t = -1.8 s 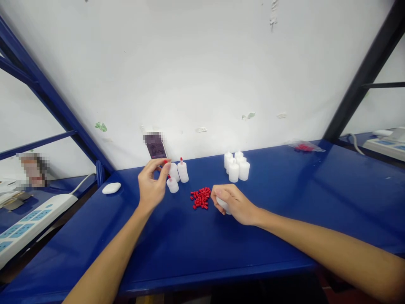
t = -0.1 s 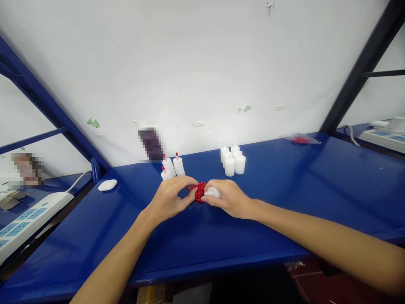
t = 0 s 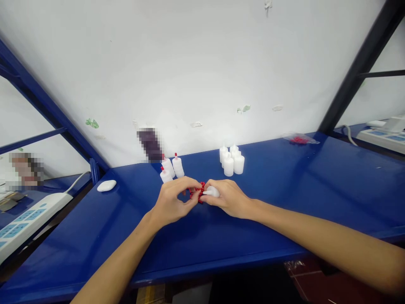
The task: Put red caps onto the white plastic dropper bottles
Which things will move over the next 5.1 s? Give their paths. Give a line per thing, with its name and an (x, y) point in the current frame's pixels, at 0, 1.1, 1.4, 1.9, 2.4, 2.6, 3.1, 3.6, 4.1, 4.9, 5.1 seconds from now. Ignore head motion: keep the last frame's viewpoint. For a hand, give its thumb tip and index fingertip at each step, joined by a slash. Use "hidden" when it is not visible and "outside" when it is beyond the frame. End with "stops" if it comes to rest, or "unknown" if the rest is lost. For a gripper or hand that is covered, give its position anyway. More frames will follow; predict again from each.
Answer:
white nozzle top: (208, 192) (178, 175) (160, 164) (166, 174) (162, 172) stops
white nozzle top: hidden hidden hidden hidden hidden hidden hidden hidden (213, 190) (202, 183) (185, 179)
small red cap: (201, 193) (160, 168) (152, 162) (156, 164) (160, 166) stops
small red cap: hidden hidden hidden hidden hidden hidden hidden hidden (207, 185) (195, 180) (182, 176)
left hand: (198, 192)/(201, 190) (171, 171)/(171, 181) (156, 163)/(154, 164) (167, 169)/(166, 167) (186, 191)/(190, 189) (187, 189)/(190, 191) (183, 191)/(189, 192) (184, 189)/(188, 190) (211, 188)/(208, 188) (196, 183)/(196, 182) (184, 178)/(184, 178)
right hand: (200, 198)/(205, 195) (207, 184)/(213, 196) (206, 186)/(213, 197) (206, 186)/(214, 197) (207, 185)/(206, 192) (209, 180)/(205, 190) (208, 181)/(211, 194) (208, 182)/(212, 195) (209, 184)/(214, 196) (208, 181)/(206, 188) (208, 181)/(208, 186)

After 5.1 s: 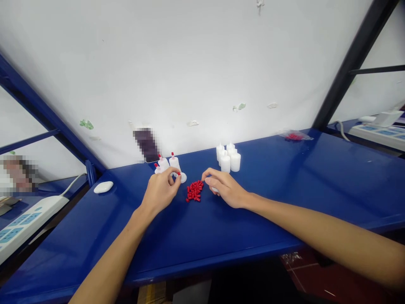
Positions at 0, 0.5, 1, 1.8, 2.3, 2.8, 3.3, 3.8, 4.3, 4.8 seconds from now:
stack of white nozzle tops: (215, 189) hidden hidden (214, 183) (217, 193) (216, 196) (216, 190) (217, 185) (223, 181) (221, 189)
white nozzle top: hidden hidden hidden hidden (212, 188) (195, 182) (181, 176) (169, 171) (172, 174) (174, 176)
small red cap: hidden hidden hidden hidden (205, 187) (203, 187) (186, 176) (173, 167) (173, 170) (174, 172)
left hand: (181, 176)/(182, 176) (187, 180)/(182, 191) (181, 184)/(188, 182) (187, 188)/(191, 190) (204, 189)/(207, 186) (208, 190)/(209, 189) (211, 195)/(213, 196) (174, 171)/(174, 167) (173, 174)/(172, 172) (184, 182)/(187, 179)
right hand: (205, 178)/(205, 184) (204, 181)/(210, 193) (204, 184)/(215, 195) (210, 182)/(217, 194) (208, 185)/(214, 196) (206, 187)/(215, 202) (204, 195)/(210, 199) (200, 189)/(208, 191) (206, 185)/(217, 186) (212, 189)/(216, 198)

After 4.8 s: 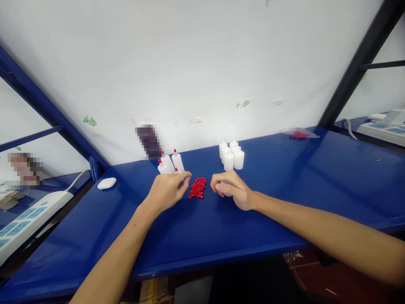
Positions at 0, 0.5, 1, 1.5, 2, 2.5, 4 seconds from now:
stack of white nozzle tops: (224, 187) (222, 185) (220, 185) (217, 185) (218, 190) (218, 185) (213, 176)
white nozzle top: hidden hidden hidden (215, 183) (216, 187) hidden (175, 171)
small red cap: hidden hidden hidden (205, 178) (211, 183) hidden (172, 164)
left hand: (186, 179)/(189, 177) (189, 189)/(194, 187) (189, 184)/(191, 185) (204, 180)/(206, 176) (211, 186)/(211, 185) (214, 189)/(212, 188) (172, 166)/(174, 164)
right hand: (215, 186)/(219, 196) (216, 178)/(217, 191) (208, 180)/(222, 190) (213, 175)/(214, 185) (212, 178)/(218, 193) (205, 186)/(216, 193) (210, 177)/(205, 181)

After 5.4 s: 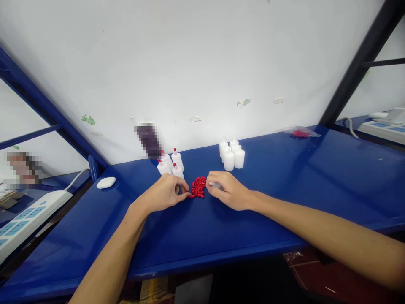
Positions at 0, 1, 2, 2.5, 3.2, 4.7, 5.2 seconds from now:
stack of white nozzle tops: (215, 185) (211, 183) (210, 175) (167, 166) (161, 167) stops
stack of white nozzle tops: (239, 159) (239, 159) (239, 159) (239, 159) (239, 157) (221, 185) (218, 186)
small red cap: (191, 196) (202, 178) (201, 175) (181, 168) (158, 160) stops
small red cap: hidden hidden hidden hidden hidden (205, 189) (210, 167)
left hand: (190, 194)/(189, 196) (203, 181)/(202, 177) (201, 178)/(202, 178) (170, 162)/(171, 156) (185, 180)/(189, 179) (205, 192)/(207, 191) (210, 169)/(214, 165)
right hand: (210, 188)/(215, 194) (208, 182)/(213, 194) (207, 180)/(206, 175) (214, 178)/(209, 180) (238, 138)/(237, 139) (213, 175)/(215, 182) (208, 177)/(210, 184)

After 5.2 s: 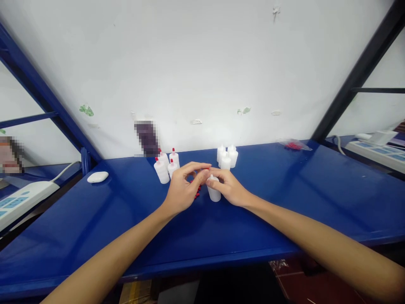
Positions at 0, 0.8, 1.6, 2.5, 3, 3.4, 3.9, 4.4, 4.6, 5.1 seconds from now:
stack of white nozzle tops: (214, 189) (221, 189) (220, 184) (217, 188) (216, 195) (215, 193) (215, 189) stops
white nozzle top: (213, 180) hidden (172, 157) (206, 173) (212, 169) (166, 147) (168, 163) (171, 163) stops
white nozzle top: hidden hidden hidden hidden (216, 191) (215, 189) (214, 187) (212, 184) (208, 187) (209, 188)
small red cap: (208, 170) hidden (170, 152) hidden hidden (163, 139) (169, 157) stops
left hand: (207, 172)/(212, 168) (221, 179)/(223, 179) (168, 154)/(170, 154) (180, 163)/(183, 164) (212, 168)/(213, 169) (167, 152)/(169, 144) (170, 168)/(174, 163) (186, 189)/(189, 186) (191, 194)/(188, 195) (186, 201)/(185, 199)
right hand: (205, 180)/(206, 187) (213, 172)/(216, 191) (199, 192)/(217, 194) (207, 179)/(209, 189) (211, 202)/(208, 202) (210, 197)/(205, 199) (210, 197)/(203, 190) (210, 183)/(206, 187) (205, 193)/(204, 192) (207, 193)/(205, 192)

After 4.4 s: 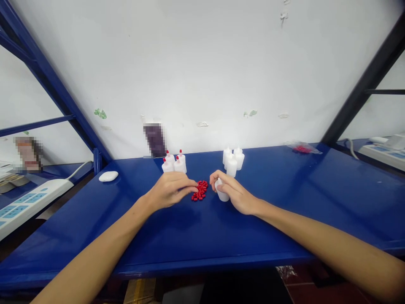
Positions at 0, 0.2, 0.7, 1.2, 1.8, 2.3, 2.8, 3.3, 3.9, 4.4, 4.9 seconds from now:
white nozzle top: (220, 185) (216, 188) (217, 189) (216, 188) (215, 192) (217, 193) (216, 194) (218, 195) (216, 195) (172, 191) hidden
small red cap: hidden hidden hidden (195, 195) (206, 194) (208, 192) hidden hidden hidden (169, 186) hidden
left hand: (195, 189)/(197, 186) (199, 194)/(196, 195) (194, 201)/(193, 199) (193, 198)/(195, 198) (204, 196)/(206, 194) (207, 194)/(208, 193) (206, 194)/(208, 195) (208, 198)/(218, 193) (209, 199)/(205, 203) (173, 190)/(160, 195) (188, 179)/(176, 190)
right hand: (218, 184)/(214, 187) (213, 194)/(211, 193) (215, 194)/(213, 193) (216, 192)/(210, 191) (215, 195)/(214, 197) (216, 195)/(215, 196) (208, 193)/(216, 198) (209, 196)/(215, 200) (208, 196)/(208, 195) (209, 200)/(216, 196) (214, 187)/(212, 192)

